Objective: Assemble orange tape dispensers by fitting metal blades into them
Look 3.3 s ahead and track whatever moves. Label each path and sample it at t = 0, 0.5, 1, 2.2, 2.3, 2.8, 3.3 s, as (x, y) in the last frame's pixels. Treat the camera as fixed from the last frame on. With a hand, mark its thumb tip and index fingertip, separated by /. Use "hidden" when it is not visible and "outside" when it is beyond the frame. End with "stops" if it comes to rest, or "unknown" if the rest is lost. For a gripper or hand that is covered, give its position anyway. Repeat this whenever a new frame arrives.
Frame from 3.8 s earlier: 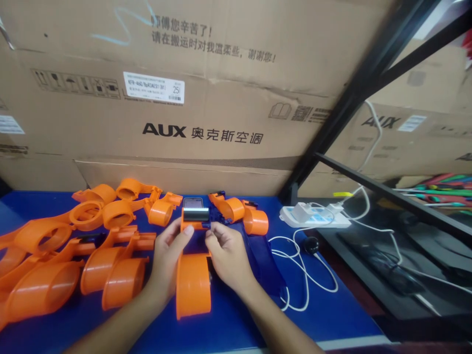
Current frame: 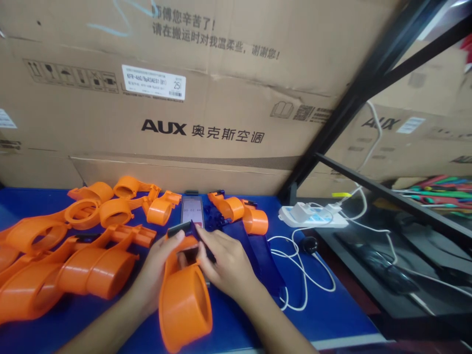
orange tape dispenser: (184, 292) (186, 297) (182, 298) (171, 293) (173, 294) (171, 288) (161, 280)
small blue end cap: (194, 229) (197, 234) (201, 237) hidden hidden hidden hidden
black roller: (179, 229) (182, 233) (186, 234) (179, 229) (180, 230) (187, 230) (196, 243)
silver metal blade: hidden hidden hidden hidden hidden (178, 223) (169, 213)
left hand: (187, 230)/(192, 237) (191, 236)/(193, 237) (191, 239)/(191, 240) (183, 230)/(184, 242) (185, 230)/(187, 239) (180, 226)/(182, 242) (163, 217)/(162, 246)
right hand: (202, 245)/(195, 224) (201, 249)/(195, 233) (201, 247)/(197, 234) (220, 210)/(219, 208) (216, 208)/(214, 208) (194, 235)/(189, 226) (199, 246)/(198, 242)

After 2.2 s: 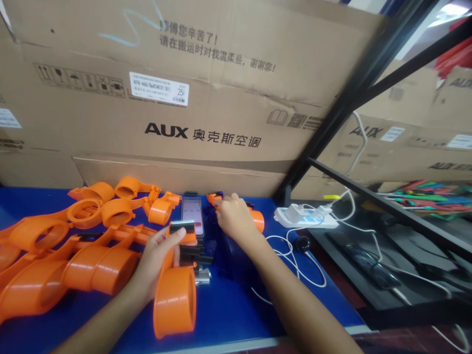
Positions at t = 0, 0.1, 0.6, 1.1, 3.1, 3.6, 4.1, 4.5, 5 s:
orange tape dispenser: (176, 287) (176, 287) (175, 283) (166, 275) hidden hidden (161, 277) (178, 273) (183, 267)
black roller: (182, 227) (182, 228) (189, 228) (197, 241) hidden hidden hidden hidden hidden
silver metal blade: hidden hidden (180, 222) (171, 213) (192, 279) (193, 280) (193, 281) (180, 281) (160, 281)
left hand: (186, 228)/(186, 240) (188, 228)/(189, 237) (183, 225)/(184, 240) (167, 216)/(165, 244) unknown
right hand: (219, 210)/(218, 209) (216, 209)/(214, 208) (196, 233)/(191, 224) (200, 245)/(199, 241) (197, 281)/(201, 284) (204, 279)/(208, 284) (200, 280)/(200, 284) (182, 306)/(191, 258) (200, 257)/(200, 235)

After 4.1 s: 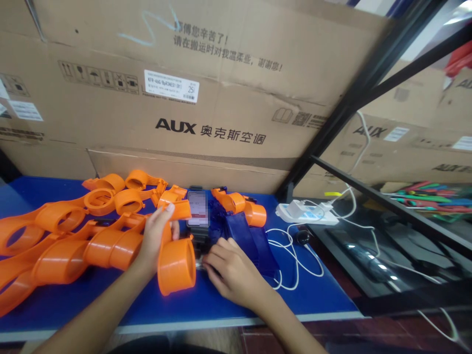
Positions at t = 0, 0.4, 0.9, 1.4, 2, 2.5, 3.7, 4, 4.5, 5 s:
orange tape dispenser: (176, 253) (190, 250) (197, 243) (159, 257) (133, 261) (149, 268) (150, 235) (144, 258) (127, 247) (127, 247)
orange tape dispenser: (62, 256) (62, 256) hidden hidden (100, 221) (130, 215) (228, 221) (230, 229) (219, 243) (199, 249)
orange tape dispenser: (127, 248) (127, 248) (127, 248) (127, 248) hidden hidden (118, 247) (105, 247) (102, 240) (102, 240)
orange tape dispenser: (105, 245) (105, 245) (105, 245) (105, 245) (105, 245) (105, 245) (105, 245) (83, 240) (72, 242) (72, 242)
blue plastic sheet: hidden hidden hidden hidden (113, 198) (143, 197) hidden hidden hidden (202, 226)
small blue end cap: hidden hidden hidden hidden hidden (168, 185) (243, 200) (256, 203) hidden hidden
black roller: hidden hidden hidden hidden (131, 177) (162, 171) (248, 189) (249, 192) (223, 200) (201, 205)
silver metal blade: (200, 265) (189, 263) (172, 260) hidden hidden hidden hidden hidden hidden hidden
left hand: (175, 203)/(173, 225) (177, 208)/(184, 214) (121, 239)/(122, 207) (90, 245)/(93, 235) (117, 229)/(112, 232) (143, 226)/(137, 230) (188, 263)/(190, 227) (156, 270)/(157, 250) (172, 244)/(173, 214) (196, 202)/(196, 197)
right hand: (207, 264)/(206, 268) (193, 281)/(200, 241) (209, 239)/(207, 222) (163, 259)/(174, 236) (135, 269)/(148, 238) (145, 279)/(158, 250) (240, 195)/(239, 192) (243, 198)/(241, 194) (221, 205)/(217, 195) (209, 218)/(204, 215)

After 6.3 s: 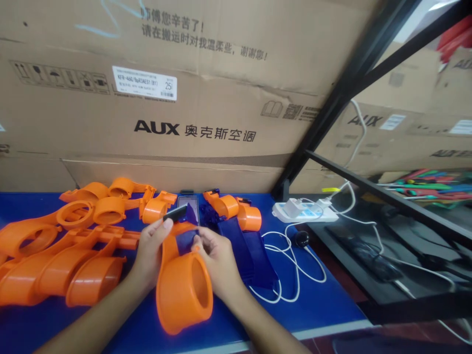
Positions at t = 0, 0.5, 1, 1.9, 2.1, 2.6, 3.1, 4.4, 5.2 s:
orange tape dispenser: hidden (164, 269) (167, 269) (184, 278) (181, 282) (180, 278) (185, 280) (173, 283) (173, 286)
blue plastic sheet: (188, 242) (271, 240) (263, 257) (260, 255) stops
small blue end cap: hidden (184, 214) (187, 216) (193, 225) (193, 227) (186, 218) (190, 223) hidden hidden
black roller: hidden (172, 209) (175, 212) (180, 223) (180, 224) (173, 220) (177, 223) (178, 221) (183, 225)
right hand: (193, 236)/(188, 244) (274, 215)/(270, 207) (262, 223)/(267, 224) (193, 234)/(188, 224) (195, 235)/(191, 234) (195, 232)/(187, 214) (195, 237)/(190, 222) (226, 204)/(225, 206) (192, 232)/(185, 220)

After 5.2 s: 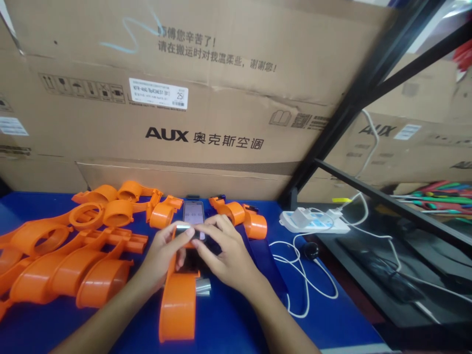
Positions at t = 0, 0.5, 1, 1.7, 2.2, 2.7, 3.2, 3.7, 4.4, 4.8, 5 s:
orange tape dispenser: (178, 293) (159, 279) (166, 281) (182, 296) (169, 285) (176, 272) (182, 261) (187, 239) (124, 280) stops
orange tape dispenser: (230, 210) (230, 210) (230, 210) (230, 210) (230, 210) (230, 210) (230, 210) (230, 210) (230, 209) (231, 205) (233, 201)
black roller: (189, 231) (209, 244) hidden hidden hidden hidden hidden hidden hidden hidden hidden
silver metal blade: hidden (162, 211) (164, 213) (190, 233) (208, 225) (197, 287) hidden hidden hidden hidden hidden
left hand: (193, 227)/(194, 232) (156, 209)/(171, 215) (162, 214)/(174, 219) (195, 237)/(196, 242) (181, 222)/(185, 224) unknown
right hand: (198, 239)/(192, 227) (209, 246)/(205, 242) (186, 259)/(190, 257) (200, 234)/(198, 234) (222, 224)/(222, 229) (208, 283)/(207, 287) (187, 309)/(183, 238) (196, 265)/(196, 217) (232, 206)/(236, 199) (231, 200)/(233, 196) (235, 195)/(236, 191)

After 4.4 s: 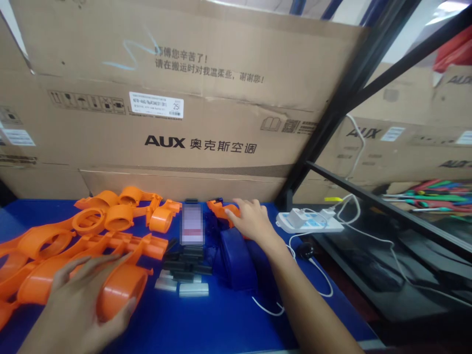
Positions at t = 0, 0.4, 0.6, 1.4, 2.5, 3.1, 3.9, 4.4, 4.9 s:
orange tape dispenser: (125, 281) (126, 281) (126, 279) (127, 268) stops
orange tape dispenser: (227, 211) (227, 208) (229, 203) (201, 223) (181, 275) (183, 276) (181, 282) hidden hidden
blue plastic sheet: hidden hidden hidden hidden (188, 247) (189, 247) (191, 250) (239, 242) (262, 263)
left hand: (131, 293)/(130, 257) (130, 292)/(129, 259) (130, 288)/(128, 254) (180, 216)/(186, 204) (185, 226)/(186, 222) (187, 226)/(188, 224) (182, 227)/(186, 226) unknown
right hand: (229, 209)/(233, 202) (228, 203)/(230, 199) (231, 198)/(232, 194) (212, 232)/(217, 215) (201, 236)/(205, 247) (203, 238)/(209, 251) (204, 239)/(209, 249) (242, 214)/(242, 223) (261, 233)/(263, 235)

